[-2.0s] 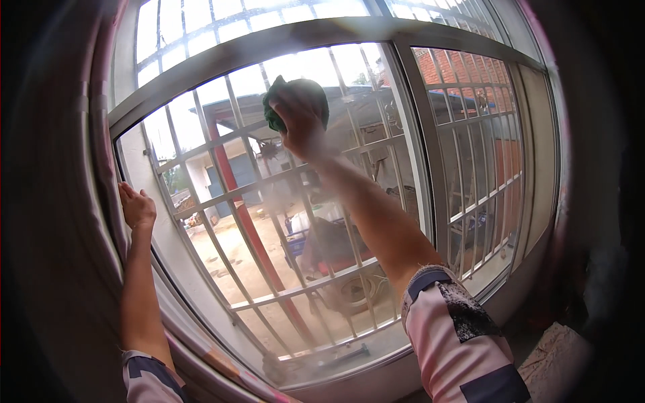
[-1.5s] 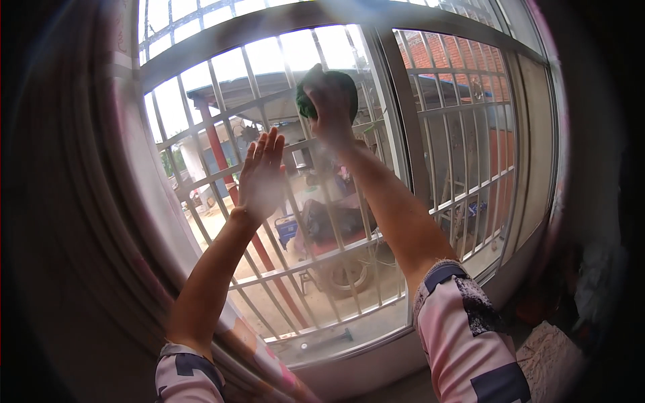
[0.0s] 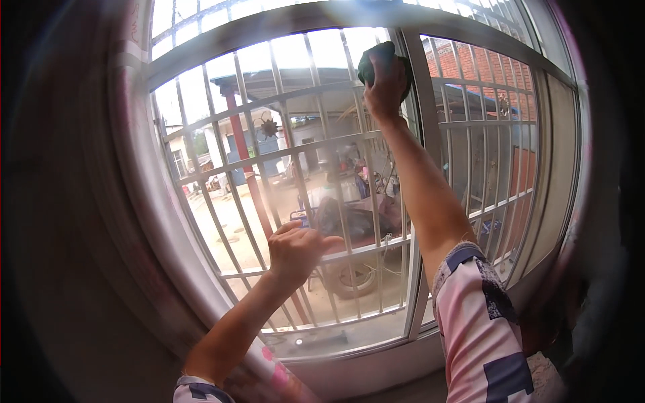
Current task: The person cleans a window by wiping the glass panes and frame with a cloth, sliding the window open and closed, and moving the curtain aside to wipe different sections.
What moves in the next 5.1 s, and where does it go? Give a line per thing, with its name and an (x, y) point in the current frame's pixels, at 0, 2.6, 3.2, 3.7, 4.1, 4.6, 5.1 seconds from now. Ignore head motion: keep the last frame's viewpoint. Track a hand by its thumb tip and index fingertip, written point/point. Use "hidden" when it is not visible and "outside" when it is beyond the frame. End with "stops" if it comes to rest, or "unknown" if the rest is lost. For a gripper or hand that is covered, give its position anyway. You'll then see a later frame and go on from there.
green cleaning cloth: (384, 71) hidden (332, 155) (382, 57) (402, 180) (377, 13) outside
left hand: (336, 236)/(320, 245) (267, 396)/(268, 393) (307, 237)/(302, 208) (369, 78)/(361, 49) (385, 227)/(391, 188) (313, 144)/(290, 106) unknown
right hand: (364, 80)/(366, 60) (326, 155)/(310, 134) (331, 178)/(313, 164) (362, 80)/(360, 56) (393, 202)/(388, 183) (371, 15)/(374, 4) outside

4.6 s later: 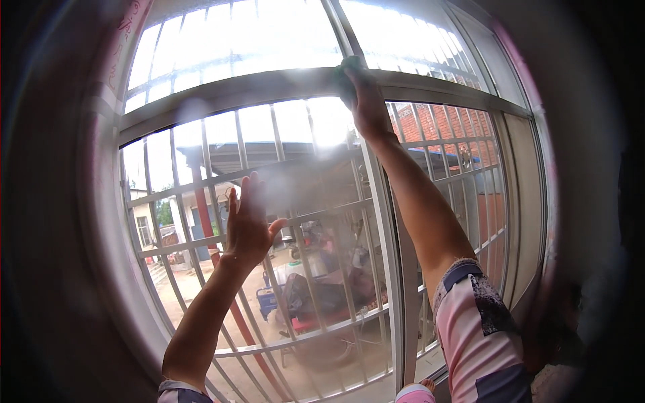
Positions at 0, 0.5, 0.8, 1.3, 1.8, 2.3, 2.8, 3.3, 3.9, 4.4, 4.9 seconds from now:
green cleaning cloth: (351, 81) (314, 61) (204, 81) (337, 59) (313, 67) (202, 79) (140, 102) (97, 132) (124, 119) (314, 62) (350, 68)
white curtain with pink and orange flowers: (101, 252) (101, 252) (101, 252) (101, 252) (101, 252) (40, 228) (52, 236) (48, 225) (57, 207) (55, 170) (74, 221)
right hand: (345, 84)/(348, 71) (298, 53)/(329, 48) (191, 81)/(216, 61) (329, 57)/(342, 54) (300, 55)/(319, 52) (184, 77)/(207, 76) (124, 100)/(147, 96) (83, 137)/(96, 126) (112, 123)/(127, 108) (290, 64)/(303, 61) (330, 60)/(343, 55)

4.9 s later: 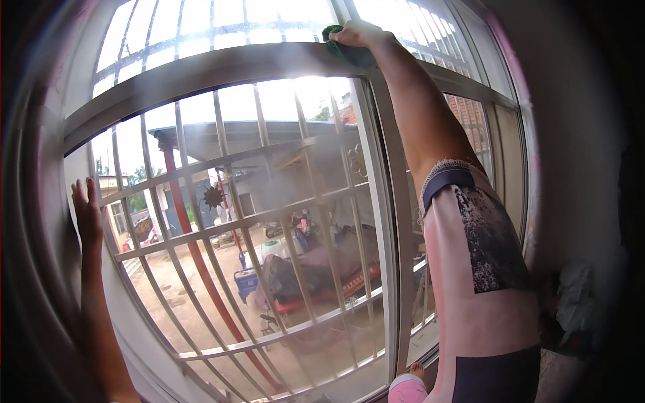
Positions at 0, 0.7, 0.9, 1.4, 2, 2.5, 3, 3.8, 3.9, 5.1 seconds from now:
green cleaning cloth: (346, 46) (342, 289) (326, 342) outside outside outside (364, 95) (318, 113) (227, 179) (278, 144)
white curtain with pink and orange flowers: (45, 232) (114, 363) stops
left hand: (83, 188)/(70, 184) (282, 326)/(293, 314) (301, 374)/(312, 364) outside outside outside outside (270, 238)/(246, 198) (259, 255)/(239, 218) (270, 178)/(279, 140)
right hand: (324, 36)/(337, 32) (358, 277)/(345, 270) (336, 332)/(324, 322) outside/(334, 402) outside outside/(337, 401) (368, 105)/(366, 83) (300, 118)/(307, 93) (223, 203)/(212, 179) (286, 156)/(272, 140)

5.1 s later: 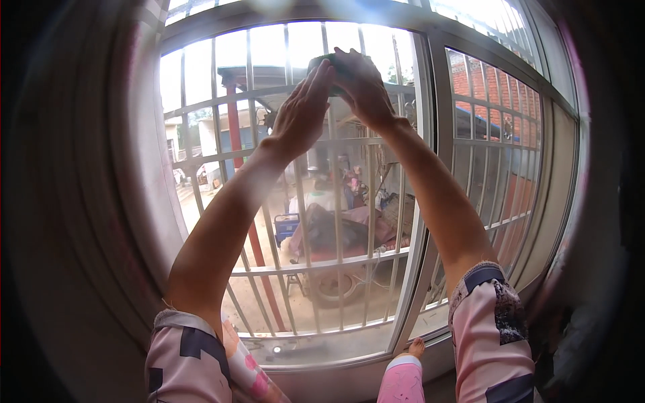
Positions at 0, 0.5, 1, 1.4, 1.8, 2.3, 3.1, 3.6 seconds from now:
green cleaning cloth: (331, 74) (320, 224) (215, 126) (305, 76) (280, 282) (355, 147) (215, 53) (173, 111)
white curtain with pink and orange flowers: (131, 222) (131, 222) (131, 222) (131, 222) (131, 222) (131, 222) (95, 256) (91, 271)
left hand: (319, 101)/(331, 67) (320, 294)/(315, 251) (205, 160)/(183, 136) (191, 182)/(182, 154) (197, 184)/(177, 156) (253, 221)/(241, 181) (152, 225)/(138, 197) (129, 224)/(121, 201)
right hand: (337, 86)/(326, 69) (330, 246)/(313, 240) (225, 143)/(200, 141) (289, 101)/(274, 85) (297, 294)/(283, 304) (355, 166)/(343, 148) (209, 64)/(192, 49) (181, 123)/(158, 123)

